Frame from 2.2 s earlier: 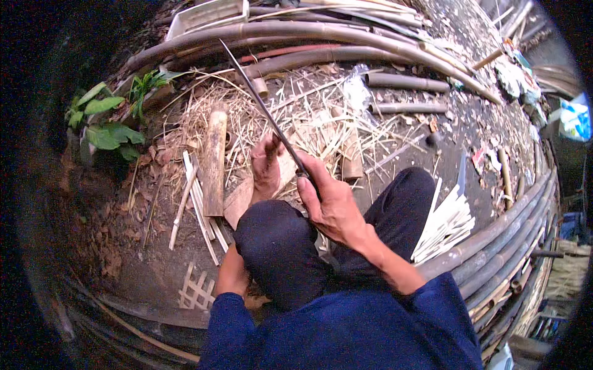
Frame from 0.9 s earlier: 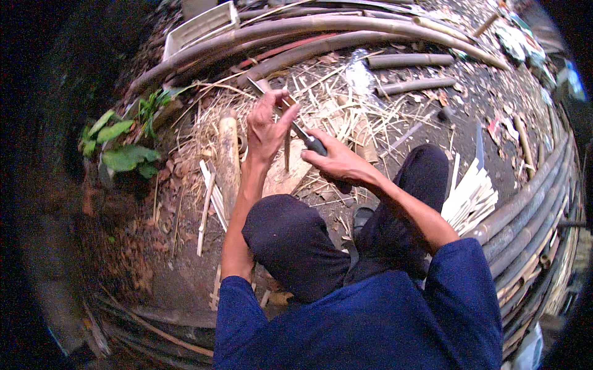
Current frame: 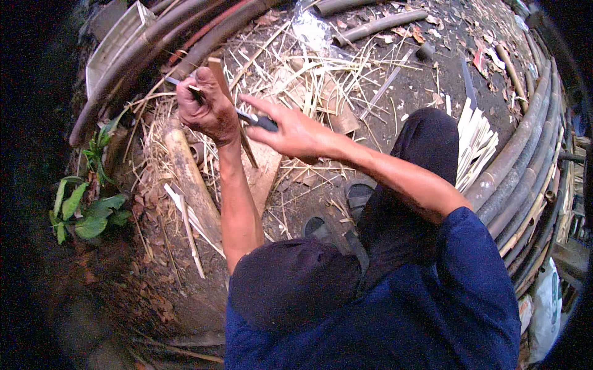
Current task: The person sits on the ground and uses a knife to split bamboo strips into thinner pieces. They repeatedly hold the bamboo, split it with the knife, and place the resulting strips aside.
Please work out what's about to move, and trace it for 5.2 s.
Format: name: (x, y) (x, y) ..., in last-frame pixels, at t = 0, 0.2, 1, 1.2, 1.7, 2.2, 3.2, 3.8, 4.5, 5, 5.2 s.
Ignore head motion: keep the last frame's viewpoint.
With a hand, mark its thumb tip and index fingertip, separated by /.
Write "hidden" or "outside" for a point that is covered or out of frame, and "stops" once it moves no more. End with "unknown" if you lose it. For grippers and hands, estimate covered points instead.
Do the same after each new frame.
long knife with black handle: (243, 116) (242, 80) (252, 140) (263, 135) (265, 153) (289, 174) stops
flat brown bamboo strip: (233, 113) (246, 107) (232, 116) (240, 121) (230, 138) (175, 138) (364, 105) (373, 103) (463, 128) (469, 128) hidden
left hand: (201, 69)/(204, 85) (202, 70)/(210, 83) (221, 59)/(231, 67) (231, 57)/(227, 74) (204, 77)/(205, 84) (54, 197)/(76, 171) (304, 130)/(292, 128) (314, 131)/(292, 134) (193, 139)/(191, 120) (232, 233)/(231, 225) (244, 245)/(242, 240)
right hand: (254, 134)/(246, 101) (259, 101)/(256, 79) (275, 154)/(270, 142) (279, 144)/(275, 130) (285, 151)/(280, 145) (263, 134)/(256, 101) (429, 109)/(435, 102) (432, 113)/(438, 109) (443, 171)/(444, 169) (469, 143)/(482, 138) (447, 75)/(445, 62)

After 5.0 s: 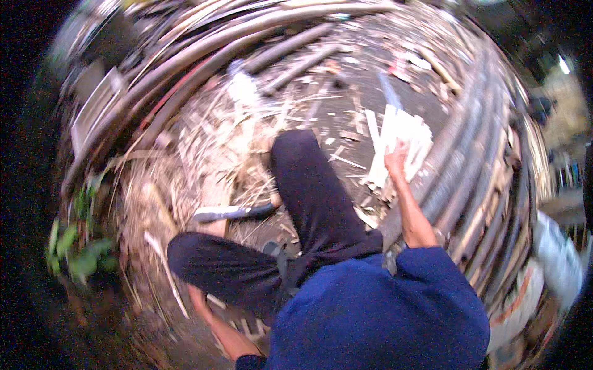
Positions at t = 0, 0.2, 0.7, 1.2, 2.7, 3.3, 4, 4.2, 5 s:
long knife with black handle: (236, 212) (236, 212) (224, 219) (223, 231) (204, 228) (191, 237) (212, 215) (221, 222) (182, 245)
flat brown bamboo strip with a node: (170, 276) (170, 276) (170, 276) (177, 305) (157, 228) (149, 232) (152, 220) (157, 222) (164, 248)
left hand: (197, 280)/(196, 274) (210, 291)/(209, 288) (196, 299)/(186, 299) (177, 292)/(173, 290) (116, 264)/(135, 261) (116, 258)/(126, 253) (117, 255)/(127, 250) (117, 257)/(127, 251) (179, 255)/(181, 252)
right hand: (380, 149)/(391, 139) (315, 102)/(313, 94) (268, 211)/(255, 204) (251, 229)/(253, 218) (208, 235)/(215, 231) (193, 242)/(197, 237) (214, 227)/(221, 225) (227, 226)/(235, 225) (202, 222)/(196, 214)

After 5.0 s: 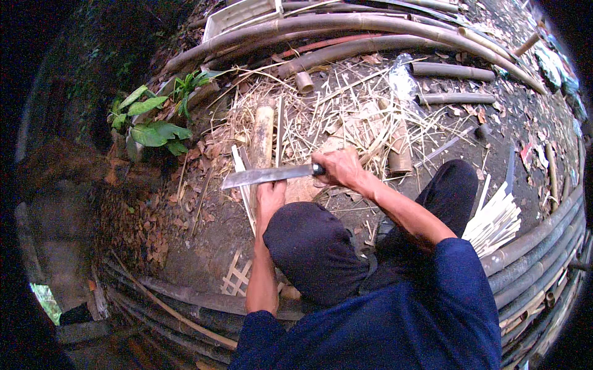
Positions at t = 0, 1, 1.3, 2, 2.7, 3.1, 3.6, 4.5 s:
long knife with black handle: (289, 172) (363, 144) (369, 196) (308, 198) (331, 169) (341, 155) (347, 182) (312, 185)
flat brown bamboo strip with a node: (278, 165) (221, 171) (234, 152) (271, 180) (271, 169) (267, 159) (275, 158) (302, 159)
left hand: (282, 179)/(283, 177) (222, 169)/(219, 162) (239, 147)/(231, 145) (263, 179)/(251, 181) (259, 166)/(265, 162) (255, 148)/(251, 148) (220, 152)/(235, 148) (249, 153)/(260, 161)
right hand: (323, 166)/(323, 156) (373, 161)/(381, 155) (378, 204)/(388, 200) (321, 211)/(331, 208) (369, 175)/(374, 181) (367, 189)/(369, 185) (349, 195)/(355, 196) (317, 192)/(322, 193)

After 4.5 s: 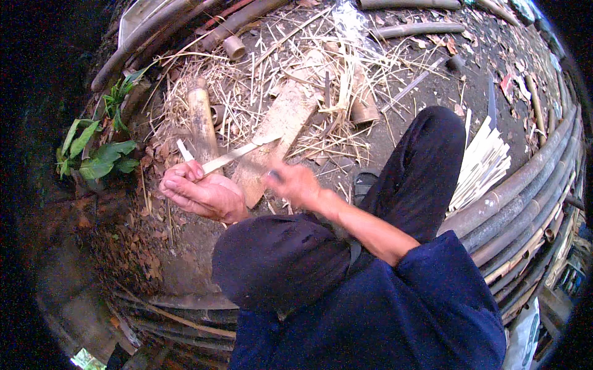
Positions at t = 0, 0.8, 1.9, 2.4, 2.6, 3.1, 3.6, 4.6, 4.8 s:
long knife with black handle: (259, 168) (288, 146) (286, 160) (253, 121) (220, 172) (224, 170) (300, 47) (232, 174) (261, 147)
flat brown bamboo strip with a node: (225, 159) (223, 161) (215, 173) (200, 157) (221, 188) (224, 197) (181, 186) (217, 169) (214, 164)
left hand: (161, 181)/(179, 181) (165, 193)/(183, 195) (147, 203)/(171, 194) (210, 160)/(209, 150) (229, 185)/(231, 178) (224, 203)/(218, 185) (194, 190)/(189, 182) (160, 192)/(175, 188) (155, 186)/(173, 182)
right hand: (267, 176)/(275, 173) (282, 161)/(289, 160) (290, 163)/(299, 164) (279, 144)/(278, 127) (257, 157)/(252, 145) (267, 141)/(262, 127) (309, 77)/(316, 74) (264, 165)/(273, 165) (273, 155)/(281, 155)

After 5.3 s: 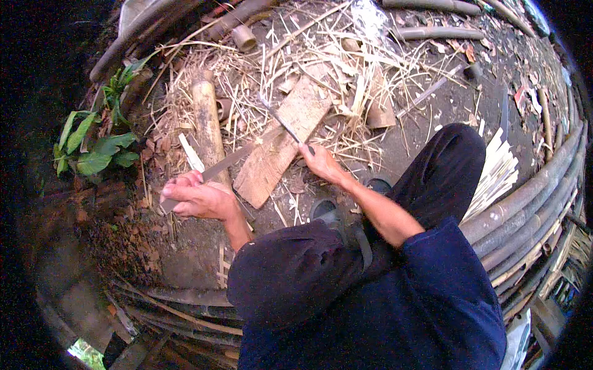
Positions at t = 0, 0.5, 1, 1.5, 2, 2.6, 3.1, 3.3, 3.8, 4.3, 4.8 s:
long knife with black handle: (292, 134) (264, 155) (294, 136) (300, 139) (260, 173) (280, 164) (294, 154) (295, 148) (315, 108) (313, 110) (260, 145)
flat brown bamboo strip with a node: (225, 164) (227, 169) (220, 155) (218, 152) (216, 181) (226, 179) (229, 173) (232, 182) (187, 126) (219, 140) (253, 138)
left hand: (162, 190)/(178, 184) (166, 191)/(180, 186) (231, 140)/(215, 137) (222, 145)/(225, 146) (167, 191)/(191, 185) (175, 206)/(200, 197) (180, 207)/(199, 188) (201, 190)/(215, 178) (187, 119)/(194, 113) (194, 125)/(191, 110) (230, 133)/(259, 133)
right hand: (292, 154)/(300, 160) (288, 163)/(295, 161) (310, 148)/(314, 156) (306, 162)/(312, 160) (271, 185)/(277, 176) (281, 171)/(287, 167) (302, 164)/(309, 164) (305, 159)/(311, 163) (327, 129)/(333, 138) (341, 161)/(343, 147) (316, 195)/(299, 153)

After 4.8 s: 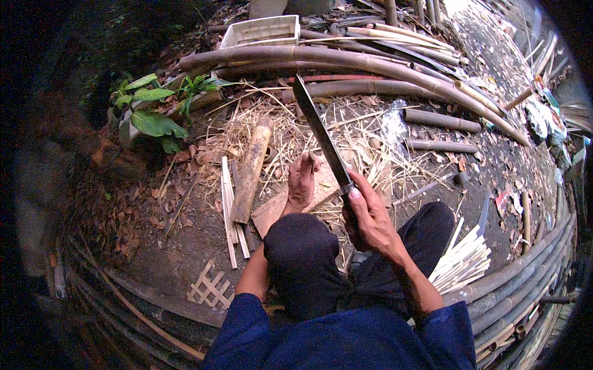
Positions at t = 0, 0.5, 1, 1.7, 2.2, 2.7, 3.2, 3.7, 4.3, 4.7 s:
long knife with black handle: (334, 159) (333, 166) (329, 163) (331, 146) (343, 139) (323, 152) (349, 141) (363, 129) (378, 135) (355, 153)
flat brown bamboo strip with a node: (312, 166) (319, 166) (321, 163) (324, 153) (327, 151) (319, 159) (339, 151) (349, 141) (368, 133) (357, 136)
left hand: (303, 156)/(315, 167) (314, 159)/(326, 167) (316, 159)/(327, 169) (323, 152)/(331, 162) (329, 170)/(322, 155) (303, 172)/(297, 162) (356, 125)/(347, 111) (378, 102)/(362, 102) (389, 109)/(379, 109) (368, 99)/(361, 103)
right hand: (353, 193)/(347, 174) (350, 192)/(344, 175) (347, 193)/(344, 175) (350, 190)/(349, 168) (353, 186)/(350, 169) (340, 180)/(339, 167) (355, 172)/(357, 159) (369, 157)/(371, 151) (380, 157)/(383, 151) (359, 173)/(360, 167)

